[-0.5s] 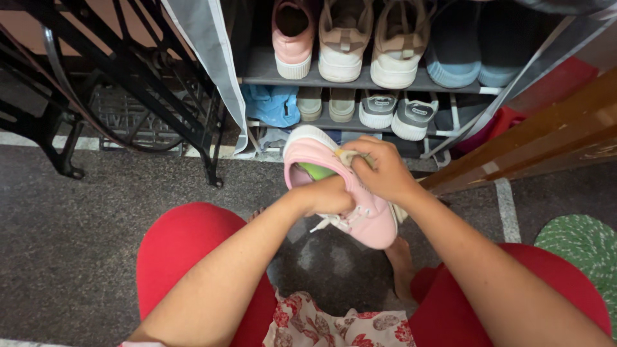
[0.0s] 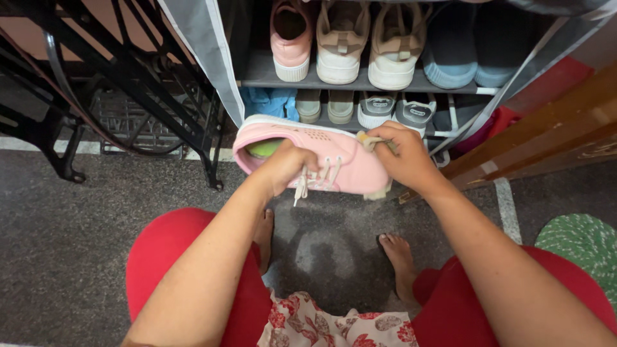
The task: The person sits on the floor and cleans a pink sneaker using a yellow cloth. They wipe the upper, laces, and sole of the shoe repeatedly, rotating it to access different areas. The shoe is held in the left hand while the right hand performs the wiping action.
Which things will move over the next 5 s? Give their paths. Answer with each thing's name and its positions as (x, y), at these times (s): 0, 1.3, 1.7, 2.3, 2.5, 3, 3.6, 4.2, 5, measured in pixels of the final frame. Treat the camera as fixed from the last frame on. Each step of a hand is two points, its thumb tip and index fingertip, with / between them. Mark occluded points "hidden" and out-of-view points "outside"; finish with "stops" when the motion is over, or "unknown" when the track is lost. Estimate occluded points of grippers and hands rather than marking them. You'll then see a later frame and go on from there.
yellow cloth: (371, 145) (361, 180) (363, 182) (369, 182) (373, 178) (370, 179) (365, 180) (373, 177) (370, 177)
left hand: (314, 165)/(321, 157) (319, 142)/(333, 142) (326, 147)/(340, 148) (331, 148)/(341, 151) (333, 150)/(343, 153) (329, 148)/(341, 151) (327, 146)/(338, 148) stops
right hand: (380, 144)/(369, 136) (373, 143)/(361, 126) (382, 134)/(375, 118) (387, 134)/(379, 120) (379, 140)/(368, 126) (382, 141)/(371, 124) (382, 140)/(372, 123) (391, 135)/(382, 122) (373, 143)/(363, 126)

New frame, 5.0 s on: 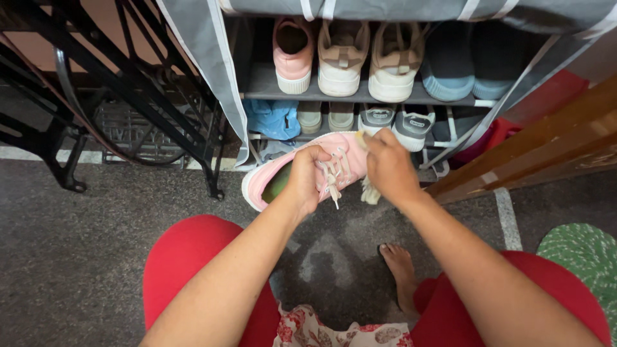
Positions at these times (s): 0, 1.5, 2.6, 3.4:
pink sneaker: (310, 169) (250, 75) (255, 58) (255, 46)
yellow cloth: (370, 185) (322, 182) (318, 182) (321, 187)
left hand: (326, 154)/(335, 156) (219, 64)/(238, 43) (265, 90)/(270, 86) (267, 57)/(269, 56)
right hand: (372, 152)/(363, 136) (318, 155)/(305, 144) (310, 154)/(297, 144) (312, 161)/(300, 152)

